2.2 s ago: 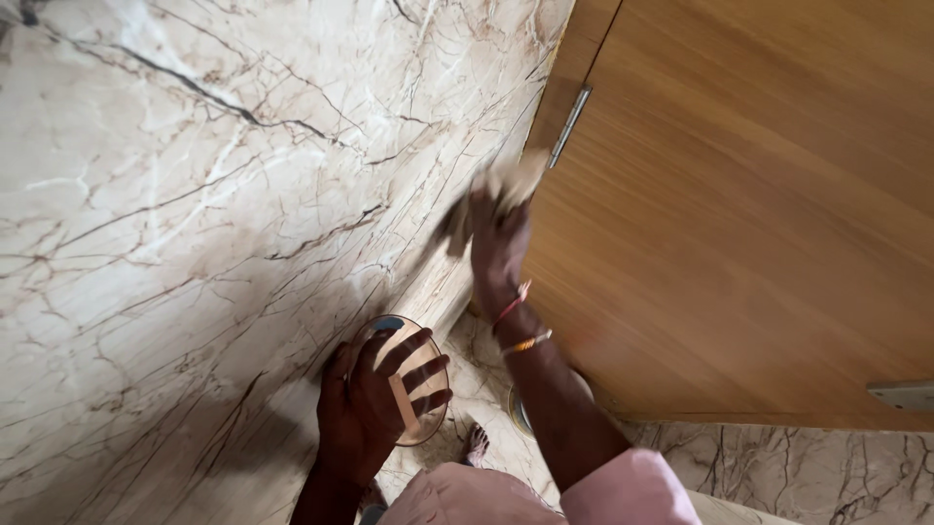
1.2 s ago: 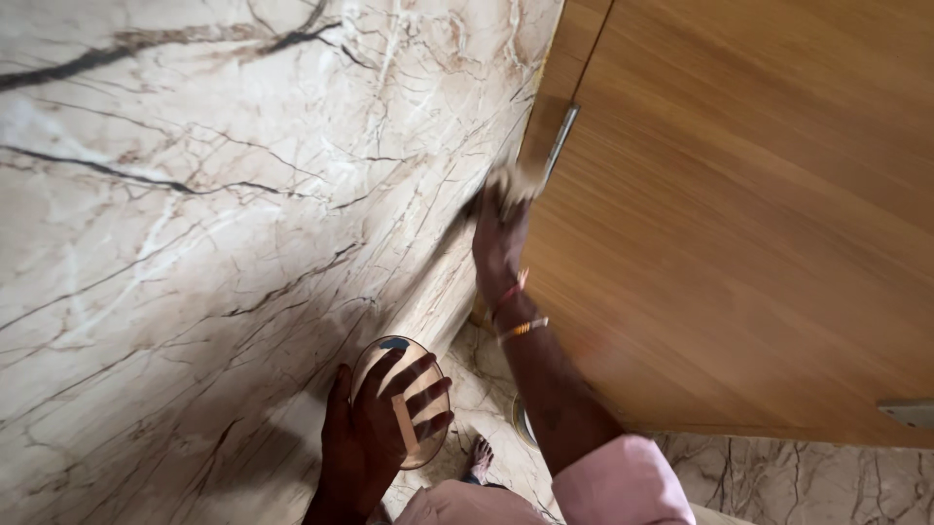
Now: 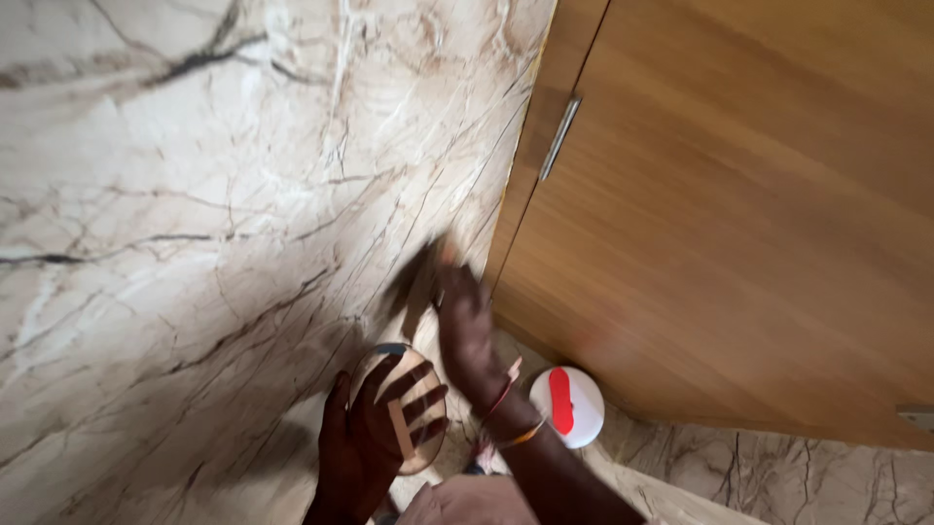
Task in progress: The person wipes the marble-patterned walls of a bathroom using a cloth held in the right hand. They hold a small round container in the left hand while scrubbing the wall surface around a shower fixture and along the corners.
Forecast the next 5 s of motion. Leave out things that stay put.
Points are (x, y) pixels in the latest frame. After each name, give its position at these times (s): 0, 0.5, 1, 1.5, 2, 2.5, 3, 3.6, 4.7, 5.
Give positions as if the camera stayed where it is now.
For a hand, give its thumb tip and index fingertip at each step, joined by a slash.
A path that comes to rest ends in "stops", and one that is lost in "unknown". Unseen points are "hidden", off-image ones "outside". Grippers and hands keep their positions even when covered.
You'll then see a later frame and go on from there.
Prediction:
beige cloth: (441, 260) (447, 241) (426, 263) (421, 285) (430, 290) (427, 299) (513, 181) (494, 210) (418, 265) (422, 292)
small round shiny container: (400, 408) (403, 402) (398, 404) (398, 407) (392, 414) (386, 426) (385, 423) (403, 403) (387, 424) (389, 443)
left hand: (339, 369)/(400, 354) (342, 367)/(400, 353) (338, 370)/(396, 353) (338, 376)/(398, 356) (333, 380)/(389, 362) (327, 398)/(380, 373) (323, 392)/(380, 370) (344, 365)/(402, 354) (331, 392)/(384, 372) (328, 410)/(383, 391)
right hand: (458, 301)/(461, 259) (453, 286)/(468, 249) (423, 292)/(427, 273) (411, 297)/(436, 274) (412, 301)/(421, 291) (404, 309)/(423, 291) (498, 183)/(506, 173) (475, 217)/(476, 224) (438, 329)/(430, 295) (412, 310)/(413, 312)

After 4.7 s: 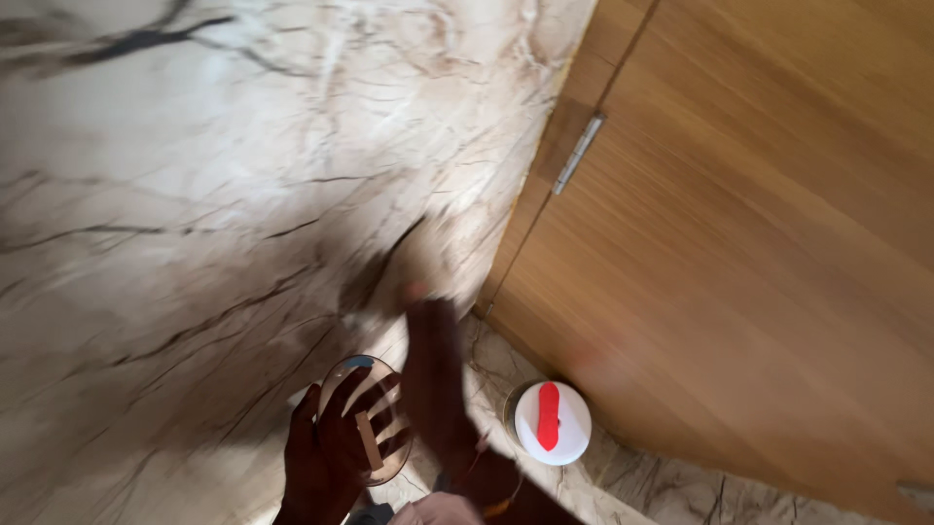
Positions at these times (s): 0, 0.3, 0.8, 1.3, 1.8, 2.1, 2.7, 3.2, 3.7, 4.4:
beige cloth: (419, 262) (419, 291) (352, 352) (313, 388) (264, 445) (195, 466) (295, 378) (327, 332) (424, 247) (526, 185)
small round shiny container: (365, 420) (363, 440) (302, 507) outside outside outside outside outside (294, 509) (368, 423)
left hand: (312, 380)/(370, 366) (307, 397)/(366, 385) (241, 477)/(312, 450) outside/(253, 509) outside outside outside outside (237, 463)/(308, 446) (315, 383)/(374, 373)
right hand: (430, 330)/(427, 295) (405, 308)/(407, 309) (335, 368)/(319, 373) (301, 424)/(311, 399) (243, 476)/(253, 453) outside/(191, 485) (238, 438)/(283, 384) (283, 389)/(296, 342) (398, 309)/(425, 263) (498, 203)/(517, 177)

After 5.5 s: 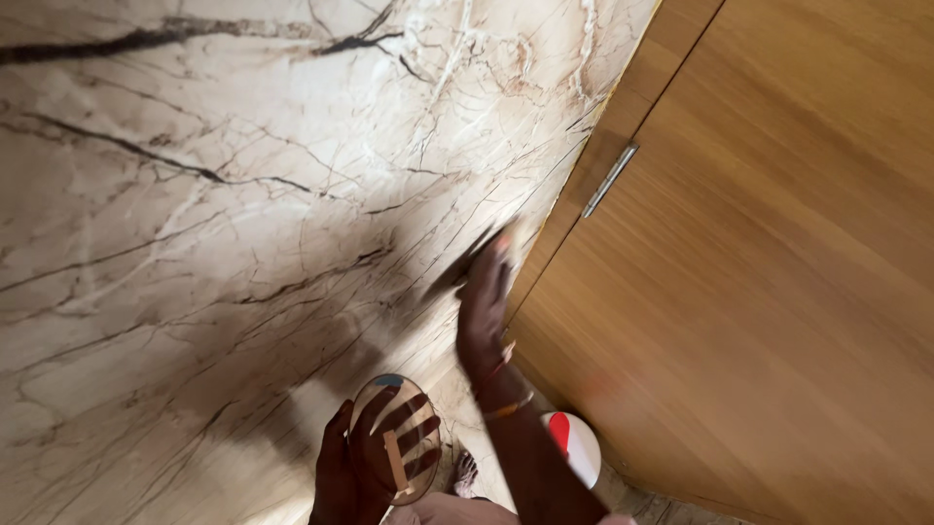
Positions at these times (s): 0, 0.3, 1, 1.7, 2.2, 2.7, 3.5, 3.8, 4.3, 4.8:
beige cloth: (509, 239) (446, 253) (434, 293) (242, 468) (304, 411) (302, 431) (395, 308) (375, 358) (426, 314) (461, 275)
small round shiny container: (395, 439) (387, 450) outside outside outside outside outside outside (343, 474) (374, 431)
left hand: (344, 400)/(397, 390) (340, 408)/(391, 402) (251, 484)/(319, 472) outside/(248, 524) outside/(260, 517) outside/(254, 505) (189, 518)/(264, 496) (223, 489)/(291, 466) (293, 425)/(354, 410) (323, 387)/(380, 366)
right hand: (499, 257)/(493, 256) (447, 313)/(456, 281) (405, 339)/(436, 315) (204, 519)/(267, 448) (280, 453)/(298, 424) (268, 454)/(291, 419) (347, 361)/(384, 326) (350, 395)/(376, 359) (411, 341)/(425, 319) (453, 283)/(471, 269)

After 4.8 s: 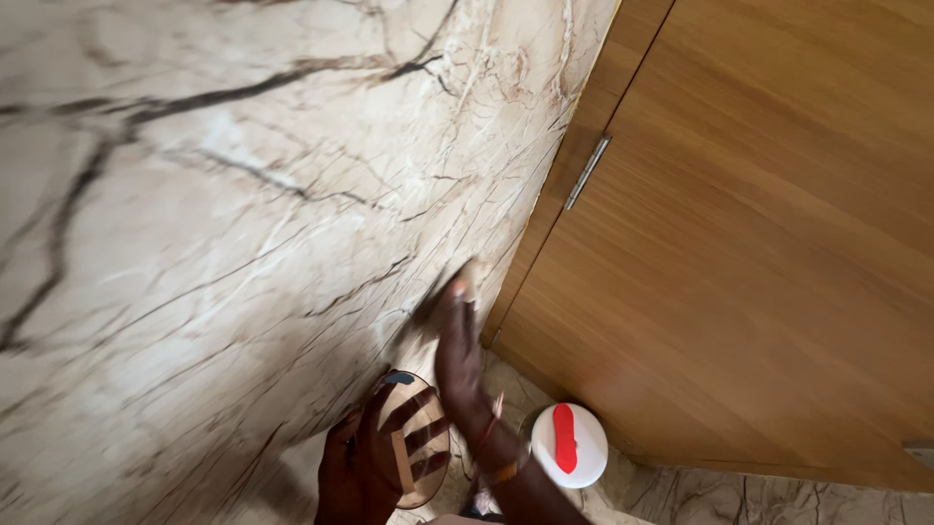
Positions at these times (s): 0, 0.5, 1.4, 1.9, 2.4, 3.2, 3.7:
beige cloth: (467, 277) (484, 266) (553, 185) (549, 180) (540, 191) (507, 189) (495, 203)
small round shiny container: (404, 439) (413, 432) (438, 399) (439, 388) stops
left hand: (350, 404)/(400, 376) (360, 389)/(407, 371) (390, 354)/(437, 347) (393, 344)/(437, 337) (393, 350)/(441, 334) (385, 351)/(432, 339) (386, 344)/(430, 331)
right hand: (464, 284)/(473, 271) (483, 271)/(488, 245) (528, 205)/(534, 181) (534, 195)/(532, 197) (527, 222)/(532, 216) (502, 227)/(502, 205) (480, 238)/(472, 225)

